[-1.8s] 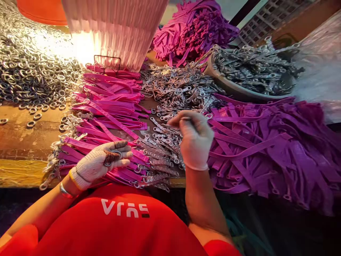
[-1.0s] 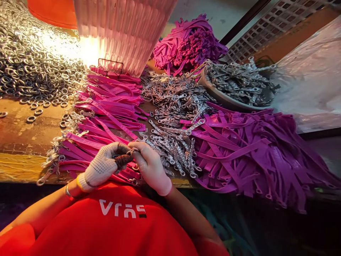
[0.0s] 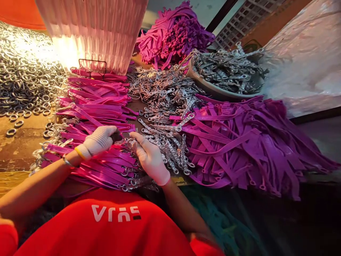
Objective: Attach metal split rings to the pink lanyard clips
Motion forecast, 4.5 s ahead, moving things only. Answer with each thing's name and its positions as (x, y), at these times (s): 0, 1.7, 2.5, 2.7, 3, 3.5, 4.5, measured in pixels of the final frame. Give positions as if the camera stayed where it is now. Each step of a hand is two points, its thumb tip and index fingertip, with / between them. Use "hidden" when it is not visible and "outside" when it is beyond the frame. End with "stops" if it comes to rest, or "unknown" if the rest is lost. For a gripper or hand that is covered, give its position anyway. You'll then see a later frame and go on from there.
metal split ring: (129, 140) (125, 171) hidden hidden hidden hidden hidden
metal split ring: hidden hidden (97, 158) (101, 159) (108, 160) (112, 164) (149, 142)
pink lanyard strap: (96, 122) (97, 145) hidden hidden hidden hidden hidden
right hand: (134, 143)/(129, 135) (131, 164)/(136, 159) (132, 133)/(126, 129) (105, 163)/(99, 154) (113, 160)/(108, 152) (114, 164)/(107, 155) (152, 147)/(148, 138)

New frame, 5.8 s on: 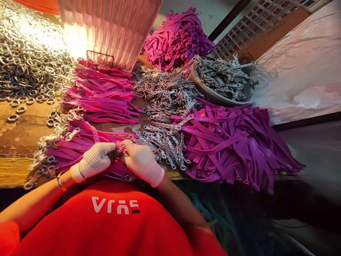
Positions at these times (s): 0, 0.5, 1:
metal split ring: (120, 149) (122, 150) (135, 139)
pink lanyard strap: (94, 132) (97, 131) (107, 135)
left hand: (114, 156)/(118, 160) (115, 151)/(117, 157) (116, 144)/(120, 140)
right hand: (123, 154)/(124, 147) (122, 153)/(127, 153) (155, 143)/(155, 140)

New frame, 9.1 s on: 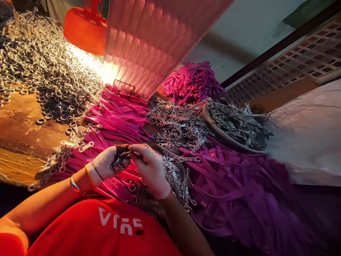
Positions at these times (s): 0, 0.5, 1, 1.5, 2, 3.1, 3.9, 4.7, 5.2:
handful of metal split rings: (118, 163) (116, 166) (113, 154) (110, 164) (117, 164) hidden (126, 161) (123, 167) hidden
metal split ring: hidden (132, 150) (135, 146) (131, 147) (131, 151) (162, 153) (138, 156) (133, 165) hidden
pink lanyard strap: hidden hidden hidden hidden hidden hidden (116, 143) (112, 145) (122, 154)
left hand: (128, 150)/(129, 152) (129, 152)/(132, 155) (122, 147)/(125, 144) (124, 150)/(122, 158) (131, 152)/(127, 158) (149, 155)/(149, 153) (142, 156)/(133, 160) (127, 165)/(127, 170) (131, 148)/(131, 150)
right hand: (133, 154)/(127, 149) (136, 146)/(135, 141) (136, 143)/(135, 140) (127, 149)/(122, 145) (131, 153)/(126, 151) (164, 155)/(159, 152) (142, 162)/(136, 158) (133, 170)/(134, 166) (138, 170)/(146, 171)

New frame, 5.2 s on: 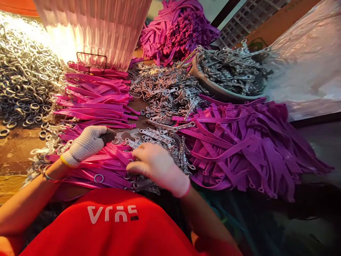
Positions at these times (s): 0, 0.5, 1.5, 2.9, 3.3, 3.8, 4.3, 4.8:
metal split ring: hidden hidden hidden hidden (111, 146) (116, 159) (130, 142) (148, 130)
bunch of metal clips: (160, 114) (158, 115) (147, 131) (162, 143) stops
left hand: (113, 138)/(116, 138) (119, 140)/(117, 139) (107, 137)/(110, 136) (97, 149)/(100, 149) (107, 151)/(109, 152) (113, 158)/(111, 164) (128, 144)/(126, 147) (135, 131)/(133, 131)
right hand: (127, 158)/(137, 156) (152, 122)/(149, 121) (153, 130)/(150, 127) (103, 149)/(106, 146) (111, 148)/(106, 143) (120, 162)/(121, 162) (132, 150)/(132, 149) (150, 136)/(143, 130)

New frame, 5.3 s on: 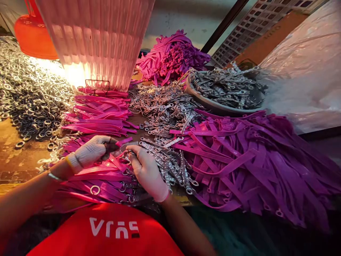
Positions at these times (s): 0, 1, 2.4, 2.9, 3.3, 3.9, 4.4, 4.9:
handful of metal split rings: (108, 151) (102, 173) (83, 195) (98, 189) (96, 191) (95, 193) (101, 185) hidden
metal split ring: (128, 153) (115, 165) hidden hidden hidden hidden hidden hidden
pink lanyard strap: (101, 144) (87, 152) (93, 164) hidden hidden hidden hidden hidden
metal split ring: hidden hidden hidden (107, 176) (108, 178) (112, 177) (117, 175) (130, 162)
left hand: (118, 146)/(119, 151) (113, 169)/(112, 175) (97, 185)/(97, 192) (109, 172)/(110, 178) (110, 173)/(108, 179) (110, 177)/(106, 188) (116, 167)/(112, 177) unknown
right hand: (130, 155)/(123, 149) (117, 170)/(119, 164) (133, 153)/(128, 148) (112, 174)/(107, 165) (112, 177)/(109, 166) (115, 177)/(113, 175) (116, 178)/(121, 184) (133, 165)/(128, 163)

